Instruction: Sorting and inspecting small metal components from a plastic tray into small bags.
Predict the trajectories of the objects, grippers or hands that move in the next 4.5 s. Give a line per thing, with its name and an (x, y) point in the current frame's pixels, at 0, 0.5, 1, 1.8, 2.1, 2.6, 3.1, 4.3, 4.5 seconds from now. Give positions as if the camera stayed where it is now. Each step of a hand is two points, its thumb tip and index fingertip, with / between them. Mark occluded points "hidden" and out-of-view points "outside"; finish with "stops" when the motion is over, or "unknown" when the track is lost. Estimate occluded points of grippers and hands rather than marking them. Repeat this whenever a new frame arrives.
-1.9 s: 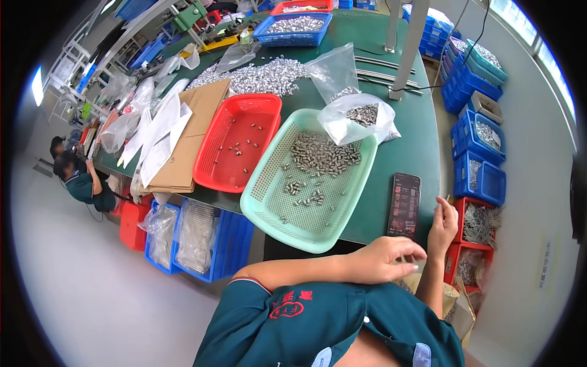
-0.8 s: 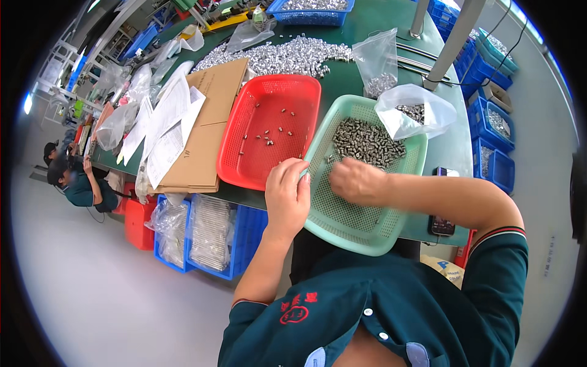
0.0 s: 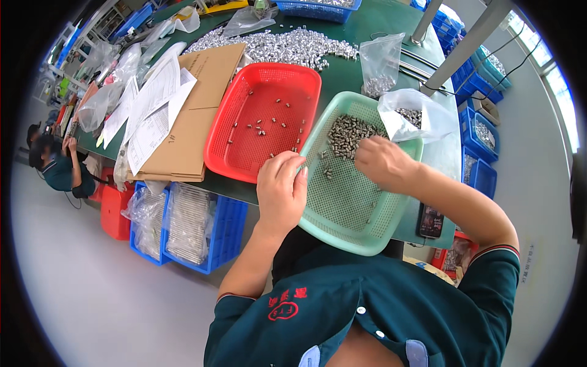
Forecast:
left hand: (303, 170)/(302, 159) (302, 169)/(303, 159) (304, 170)/(303, 160) (401, 126)/(414, 118) (410, 127)/(421, 122) (405, 126)/(400, 114) (377, 108)/(379, 98) (392, 85)/(400, 88) (388, 83)/(399, 85)
right hand: (369, 175)/(367, 170) (349, 152)/(348, 147) (376, 221)/(374, 215) (368, 217)/(360, 196) (367, 215)/(367, 205) (365, 219)/(362, 207) (360, 223)/(357, 208) (363, 216)/(364, 212) (365, 216)/(366, 213)

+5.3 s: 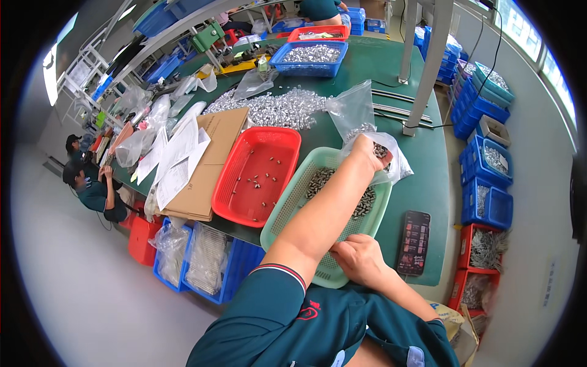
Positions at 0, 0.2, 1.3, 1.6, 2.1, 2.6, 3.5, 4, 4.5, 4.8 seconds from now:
thin metal pin: hidden hidden (340, 238) (338, 222) (322, 224) (324, 228) (328, 224) (323, 225) stops
handful of small metal parts: (380, 151) (380, 149) (321, 207) (303, 235) (303, 238) (308, 242) (305, 243) (307, 234) stops
left hand: (374, 131)/(382, 132) (376, 132)/(382, 132) (328, 190)/(336, 195) (304, 215)/(311, 225) (308, 215)/(314, 225) (317, 220)/(319, 232) (315, 227)/(320, 237) (310, 214)/(322, 222) stops
right hand: (336, 256)/(336, 251) (336, 255)/(337, 252) (350, 241)/(351, 238) (348, 224)/(352, 221) (333, 226)/(336, 222) (339, 230)/(336, 224) (337, 224)/(341, 221) (335, 227)/(340, 224) (333, 223)/(334, 220) (335, 224)/(338, 219)

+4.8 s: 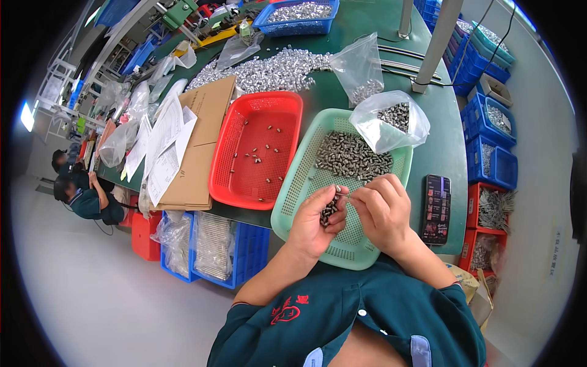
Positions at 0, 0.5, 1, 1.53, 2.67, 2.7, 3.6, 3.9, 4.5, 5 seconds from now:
handful of small metal parts: (328, 211) (330, 210) (329, 213) (328, 209) (324, 217) (325, 217) (329, 221) (329, 223) (329, 226) (325, 223)
left hand: (329, 188)/(342, 192) (332, 190)/(345, 190) (332, 191)/(345, 186) (333, 194)/(344, 190) (315, 186)/(334, 208) (315, 186)/(334, 210) (326, 188)/(339, 212) (327, 191)/(339, 219) (329, 195)/(344, 222) (327, 202)/(340, 210)
right hand: (357, 198)/(362, 193) (362, 196)/(366, 193) (360, 197)/(364, 194) (348, 192)/(349, 200) (351, 196)/(355, 191) (349, 198)/(354, 193) (350, 199)/(355, 196) (349, 199)/(353, 197) (352, 188)/(356, 193) (361, 191)/(371, 191)

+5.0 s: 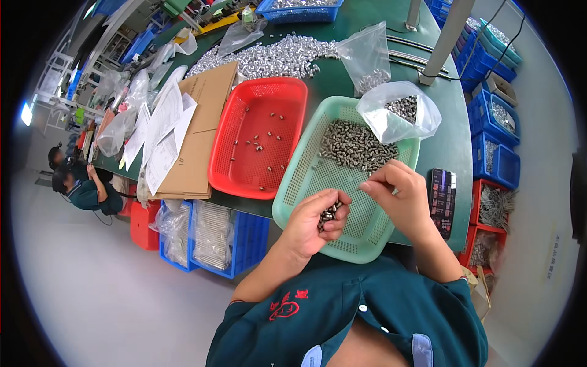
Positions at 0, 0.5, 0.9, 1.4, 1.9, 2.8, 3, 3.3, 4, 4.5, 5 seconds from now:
thin metal pin: (355, 189) (350, 194) (347, 197) (345, 196) (350, 191) (347, 194) (349, 195) (356, 183) (346, 189) (350, 187) (359, 174)
left hand: (331, 193)/(344, 201) (330, 188)/(345, 190) (333, 191)/(346, 191) (331, 189)/(339, 194) (333, 189)/(337, 203) (333, 193)/(337, 207) (334, 194)/(338, 208) (342, 204)/(346, 218) (327, 187)/(339, 193) (332, 190)/(344, 193) (332, 192)/(340, 198)
right hand: (367, 183)/(377, 182) (359, 191)/(368, 190) (356, 191)/(366, 190) (349, 190)/(360, 192) (359, 178)/(360, 189) (354, 186)/(360, 185) (355, 182)/(360, 189) (360, 169)/(363, 181) (355, 189)/(360, 187) (359, 183)/(364, 183) (366, 168)/(370, 174)

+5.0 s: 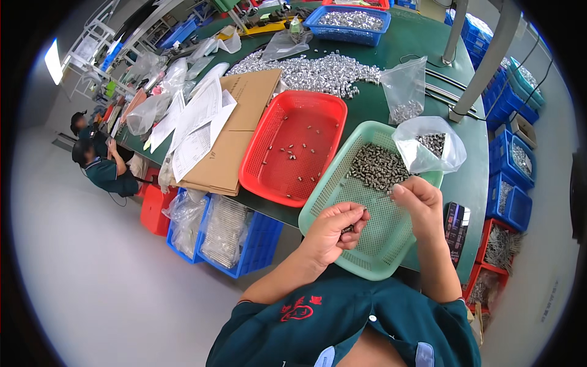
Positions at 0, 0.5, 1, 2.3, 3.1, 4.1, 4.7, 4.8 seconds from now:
thin metal pin: (385, 196) (385, 198) (378, 205) (381, 214) hidden (377, 208) (372, 207) (372, 206)
handful of small metal parts: (348, 228) (332, 203) (350, 221) (358, 233) (354, 224) stops
left hand: (358, 209)/(364, 216) (323, 177)/(343, 187) (355, 199)/(370, 207) (369, 208)/(371, 231) (356, 201)/(372, 214) (361, 210)/(379, 200) (358, 204)/(375, 198) (358, 201)/(375, 199)
right hand: (392, 192)/(395, 198) (392, 192)/(392, 200) (386, 203)/(390, 206) (387, 203)/(385, 209) (391, 187)/(400, 192) (384, 207)/(389, 209) (383, 201)/(378, 212) (384, 198)/(379, 212)

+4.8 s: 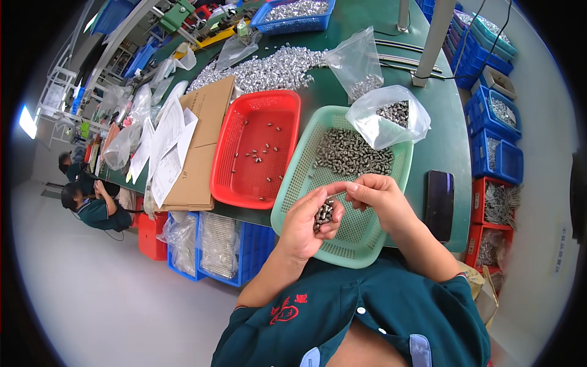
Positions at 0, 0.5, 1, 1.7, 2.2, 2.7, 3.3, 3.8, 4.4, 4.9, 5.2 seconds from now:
thin metal pin: (340, 194) (345, 198) (346, 206) (347, 202) (341, 193) (343, 190) (343, 189) (346, 192) (347, 199) (343, 201) (342, 201)
handful of small metal parts: (324, 215) (323, 220) (326, 227) (327, 226) (321, 213) (327, 216) (325, 212) (326, 209) (326, 218) (322, 220) (324, 222)
left hand: (324, 191)/(344, 185) (330, 198)/(335, 209) (337, 208)/(341, 219) (338, 208)/(345, 216) (324, 189)/(335, 191) (334, 194)/(340, 190) (332, 190)/(335, 189) (326, 190)/(344, 183) (330, 194)/(348, 183) (331, 195)/(346, 185) (335, 196)/(347, 188)
right hand: (351, 183)/(349, 197) (355, 187)/(357, 190) (349, 188)/(356, 201) (349, 180)/(352, 193) (350, 194)/(354, 190) (350, 194)/(356, 191) (351, 191)/(355, 189) (356, 191)/(361, 190) (353, 194)/(356, 195) (351, 196)/(355, 199) (349, 196)/(354, 199)

